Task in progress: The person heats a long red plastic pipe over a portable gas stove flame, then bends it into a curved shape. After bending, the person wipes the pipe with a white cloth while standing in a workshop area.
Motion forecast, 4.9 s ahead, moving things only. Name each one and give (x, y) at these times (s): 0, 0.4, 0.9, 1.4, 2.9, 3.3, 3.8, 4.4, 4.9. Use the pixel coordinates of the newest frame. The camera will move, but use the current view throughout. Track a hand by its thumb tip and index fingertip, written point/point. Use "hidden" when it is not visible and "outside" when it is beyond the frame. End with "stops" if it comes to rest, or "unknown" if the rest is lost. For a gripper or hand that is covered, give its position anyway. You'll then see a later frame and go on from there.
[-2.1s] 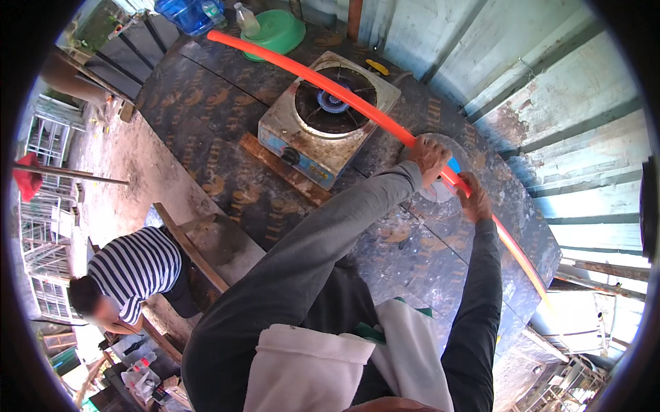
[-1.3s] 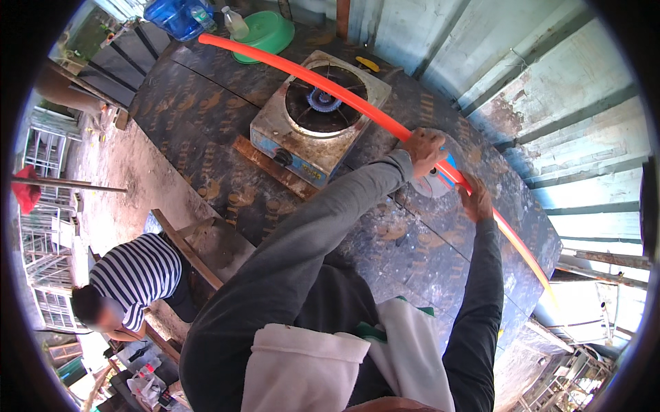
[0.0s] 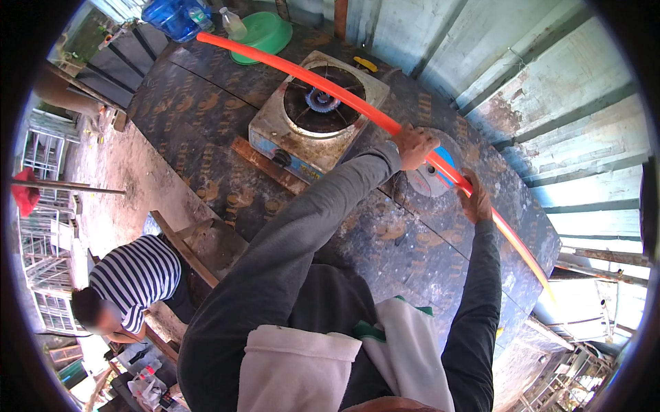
long red plastic pipe: (391, 126) (392, 127) (391, 127) (387, 127) (385, 122) (385, 117) (406, 128) (405, 134) (392, 136)
left hand: (423, 160)/(431, 147) (425, 159)/(433, 145) (421, 155)/(432, 143) (416, 154)/(424, 144) (416, 153)/(424, 143) (419, 158)/(428, 143) (368, 124)/(384, 88) (333, 100)/(351, 68) (347, 255)/(361, 228)
right hand: (455, 191)/(464, 176) (456, 191)/(464, 174) (457, 189)/(464, 176) (456, 189)/(463, 176) (457, 192)/(467, 178) (459, 192)/(468, 178) (464, 199)/(475, 186) (461, 201)/(471, 189) (441, 188)/(452, 175)

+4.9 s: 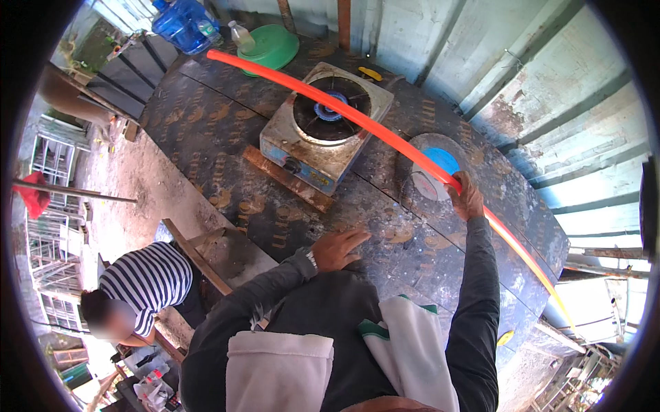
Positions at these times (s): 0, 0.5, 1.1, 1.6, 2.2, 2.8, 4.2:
long red plastic pipe: (397, 142) (399, 133) (412, 138) (416, 144) (409, 138) (408, 138) (402, 137)
left hand: (357, 258)/(369, 232) (287, 244)/(268, 224) (297, 226)/(270, 221) unknown
right hand: (446, 191)/(457, 178) (446, 182)/(453, 166) (450, 179)/(456, 164) (443, 176)/(454, 160) (442, 173)/(448, 158) (439, 173)/(445, 155) (432, 168)/(440, 156)

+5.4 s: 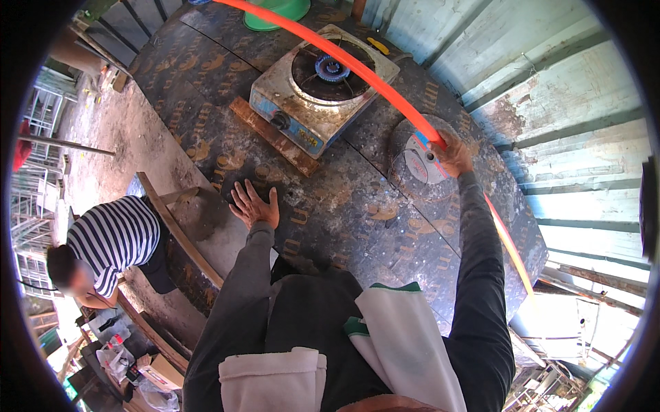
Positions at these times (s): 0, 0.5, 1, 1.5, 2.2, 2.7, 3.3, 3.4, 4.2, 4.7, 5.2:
long red plastic pipe: (403, 106) (403, 106) (404, 106) (401, 104) (396, 102) (394, 94) (401, 107) (401, 111) (399, 94) (380, 87) (380, 105)
right hand: (427, 148)/(436, 136) (427, 146)/(436, 137) (427, 138)/(434, 130) (423, 136)/(430, 134) (422, 139)/(425, 132) (420, 131)/(426, 124) (424, 147)/(433, 138) (421, 152)/(432, 137) (419, 133)/(424, 124) (404, 123)/(410, 112) (406, 121)/(409, 115)

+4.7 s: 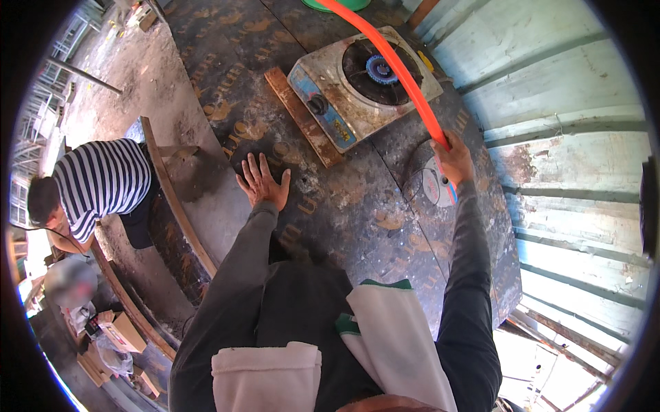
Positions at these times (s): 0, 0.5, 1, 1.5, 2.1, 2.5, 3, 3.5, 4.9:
long red plastic pipe: (421, 104) (416, 121) (386, 132) (392, 138) (449, 129) (415, 133) (433, 131) (424, 138) (418, 116)
right hand: (433, 145)/(441, 136) (437, 143)/(439, 139) (408, 188)/(422, 179) (424, 237)/(428, 227) (460, 207)/(462, 204) (447, 199)/(441, 211) (447, 202)/(459, 201) (439, 203)/(450, 206) (442, 181)/(453, 181)

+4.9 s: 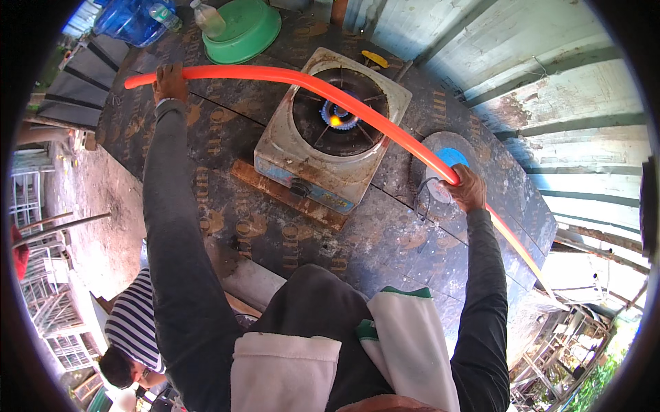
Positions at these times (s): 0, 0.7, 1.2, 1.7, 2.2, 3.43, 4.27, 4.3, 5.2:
left hand: (178, 79)/(179, 64) (189, 70)/(192, 57) (185, 73)/(187, 58) (183, 80)/(184, 69) (181, 85)/(181, 73) (172, 90)/(173, 79) (175, 96)/(174, 85) (176, 97)/(175, 87) (186, 84)/(187, 69)
right hand: (446, 180)/(456, 174) (467, 204)/(479, 193) (463, 200)/(476, 193) (459, 194)/(473, 187) (463, 196)/(472, 180) (465, 187)/(473, 174) (458, 184)/(468, 176) (458, 184)/(468, 176) (464, 191)/(473, 181)

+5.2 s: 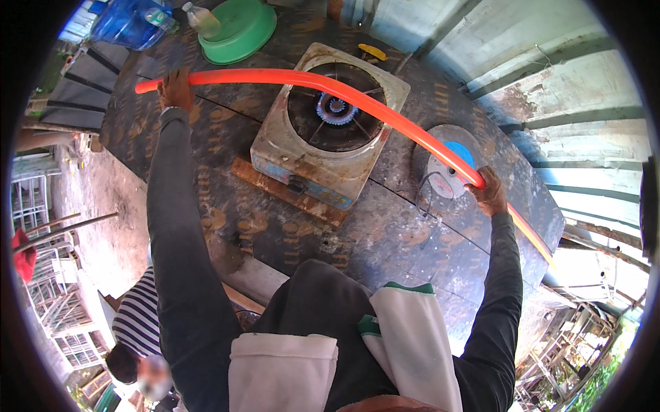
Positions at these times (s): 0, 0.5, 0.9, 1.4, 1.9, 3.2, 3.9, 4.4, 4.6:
left hand: (185, 85)/(185, 70) (198, 71)/(202, 55) (198, 70)/(199, 56) (186, 74)/(189, 60) (184, 75)/(187, 62) (179, 83)/(181, 69) stops
right hand: (467, 186)/(477, 176) (467, 189)/(477, 176) (470, 182)/(477, 176) (457, 174)/(466, 168) (452, 173)/(460, 163) (465, 177)/(474, 164) (466, 176)/(475, 162) stops

